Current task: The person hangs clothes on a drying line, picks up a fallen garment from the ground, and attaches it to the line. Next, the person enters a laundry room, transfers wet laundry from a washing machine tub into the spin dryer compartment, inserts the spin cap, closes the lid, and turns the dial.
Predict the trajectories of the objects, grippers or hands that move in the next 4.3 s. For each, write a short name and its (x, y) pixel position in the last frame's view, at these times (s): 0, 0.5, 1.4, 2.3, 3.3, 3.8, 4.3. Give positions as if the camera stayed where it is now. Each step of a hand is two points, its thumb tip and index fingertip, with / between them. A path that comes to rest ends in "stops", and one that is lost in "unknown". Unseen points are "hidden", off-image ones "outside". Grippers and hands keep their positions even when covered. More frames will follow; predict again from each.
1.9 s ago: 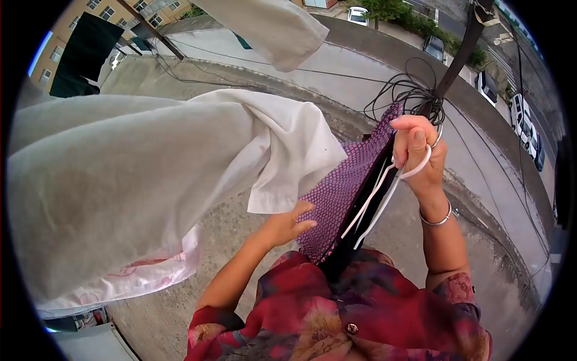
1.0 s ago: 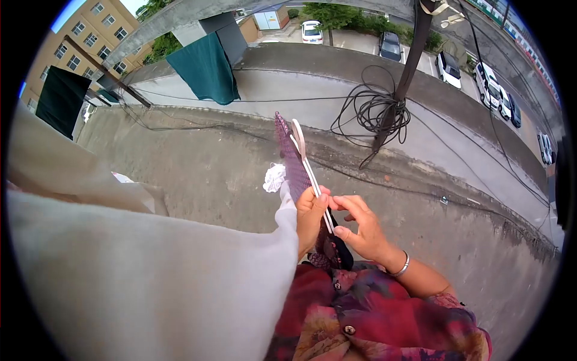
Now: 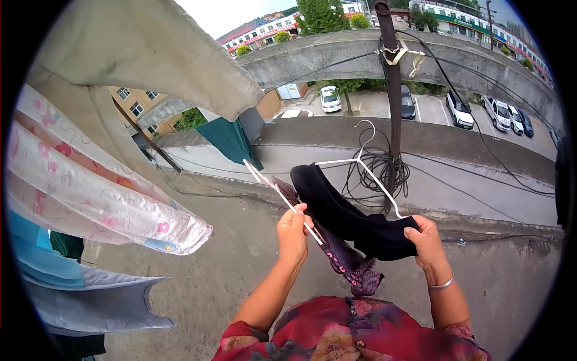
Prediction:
black shorts on a hanger: (356, 219) (313, 26) hidden hidden (67, 38) stops
purple dotted shirt on a hanger: (334, 248) (234, 235) (133, 177) (293, 125) (308, 137) (209, 32) (263, 84)
beige trousers on a hanger: (135, 59) (135, 59) (135, 59) (135, 59) (115, 112) (49, 91) (140, 94)
left hand: (300, 209)/(306, 206) (218, 216)/(225, 212) (168, 196)/(174, 192) (260, 95)/(267, 97) (177, 137)/(169, 141) (193, 161)/(186, 176) (297, 234)/(290, 241)
right hand: (405, 228)/(398, 222) outside unknown

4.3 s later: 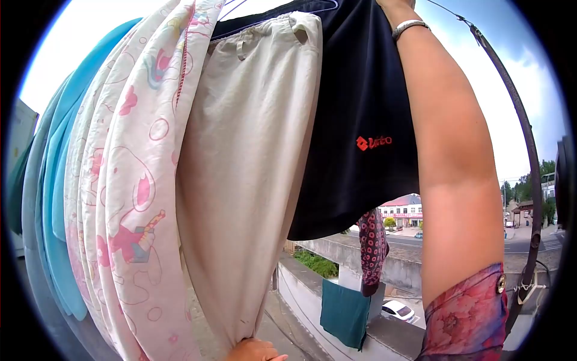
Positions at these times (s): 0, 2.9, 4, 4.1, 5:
purple dotted shirt on a hanger: (371, 248) (355, 261) stops
beige trousers on a hanger: (248, 162) (244, 351) stops
left hand: outside (493, 263)/(506, 250) (280, 359)/(279, 356) outside outside

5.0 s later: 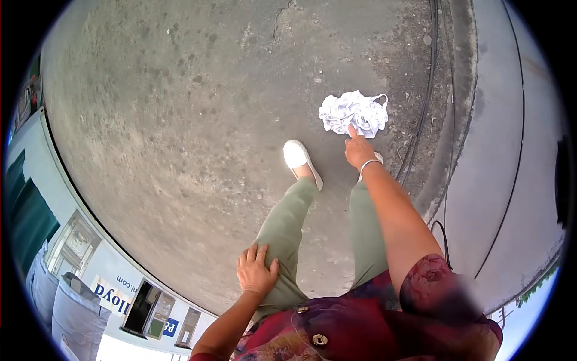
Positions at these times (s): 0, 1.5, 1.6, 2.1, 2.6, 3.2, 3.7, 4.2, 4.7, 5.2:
pale lilac floral bra: (353, 114) (108, 261) (110, 268) (147, 322) outside hidden hidden hidden outside outside

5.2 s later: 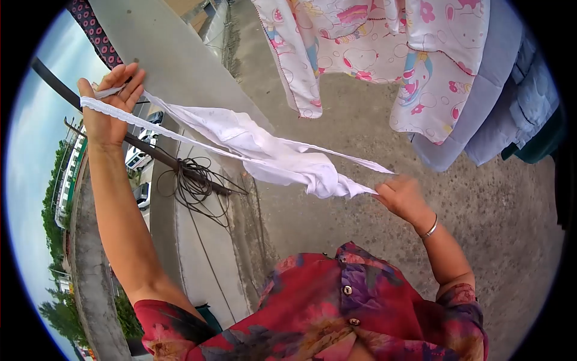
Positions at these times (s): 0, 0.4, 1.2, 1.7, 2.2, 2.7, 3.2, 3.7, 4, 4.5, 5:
pale lilac floral bra: (270, 153) (297, 191) (301, 210) (353, 226) (371, 216) (324, 206) (359, 219) (360, 223) (365, 213) (344, 220) (332, 214)
left hand: (85, 81)/(125, 64) (138, 149)/(164, 139) (185, 209)/(212, 199) (330, 232)/(332, 237) (345, 215)/(346, 206) (362, 226)/(367, 214) (328, 209)/(331, 196) (339, 210)/(343, 198) (336, 213)/(334, 196) (311, 204)/(318, 206) (294, 202)/(293, 197)
right hand: (378, 196)/(384, 193) (404, 156)/(406, 153) (413, 192)/(373, 169) (428, 167)/(359, 147) (473, 170)/(430, 146) (337, 228)/(329, 214) (329, 226)/(334, 177) (330, 217)/(333, 182) (349, 194)/(345, 200) (356, 234)/(358, 229) (391, 191)/(379, 199)

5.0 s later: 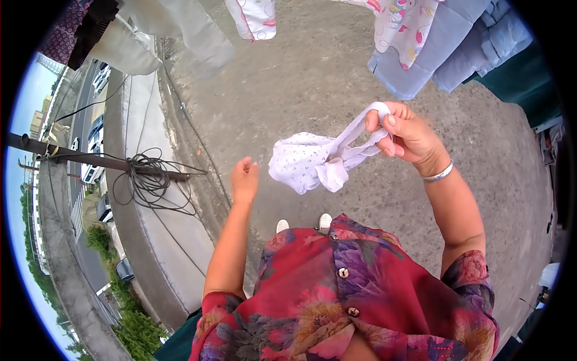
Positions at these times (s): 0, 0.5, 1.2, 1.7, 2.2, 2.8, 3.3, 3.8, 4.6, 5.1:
pale lilac floral bra: (311, 161) (331, 167) (313, 127) (328, 145) (293, 240) (274, 255) (276, 192) hidden outside outside
left hand: (255, 165)/(252, 159) (276, 135)/(283, 101) (199, 123)/(193, 107) (214, 133)/(207, 132) (177, 183)/(177, 139) (218, 142)/(173, 50) unknown
right hand: (385, 115)/(370, 129) (382, 131)/(360, 111) (415, 111)/(411, 108) (411, 85)/(381, 92) (377, 108)/(331, 84) (189, 122)/(184, 43) (182, 6)/(174, 10) unknown

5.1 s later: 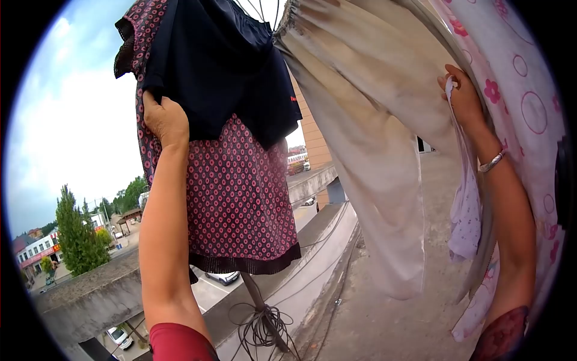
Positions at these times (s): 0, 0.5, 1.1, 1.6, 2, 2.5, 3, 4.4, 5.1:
pale lilac floral bra: (465, 217) (431, 268) (416, 285) (436, 257) (365, 227) (301, 223) (307, 207) (255, 178) (288, 138)
black shorts on a hanger: (221, 72) (211, 63) (371, 79) stops
beige trousers on a hanger: (379, 108) (352, 102) (352, 102) (352, 102) (352, 102) (292, 94) (323, 96) (305, 102) (291, 93)
left hand: (160, 96)/(153, 85) (170, 92)/(146, 81) (436, 51)/(421, 49) (400, 140)/(390, 137) outside (217, 4)/outside (283, 18)/(284, 19) (257, 12)/(261, 15) outside
right hand: (439, 77)/(447, 67) (384, 160)/(375, 151) (402, 156)/(380, 177) (412, 117)/(392, 116) (407, 159)/(397, 154) (386, 136)/(378, 137) (267, 87)/(265, 87) (276, 114)/(272, 117) (361, 143)/(350, 138)

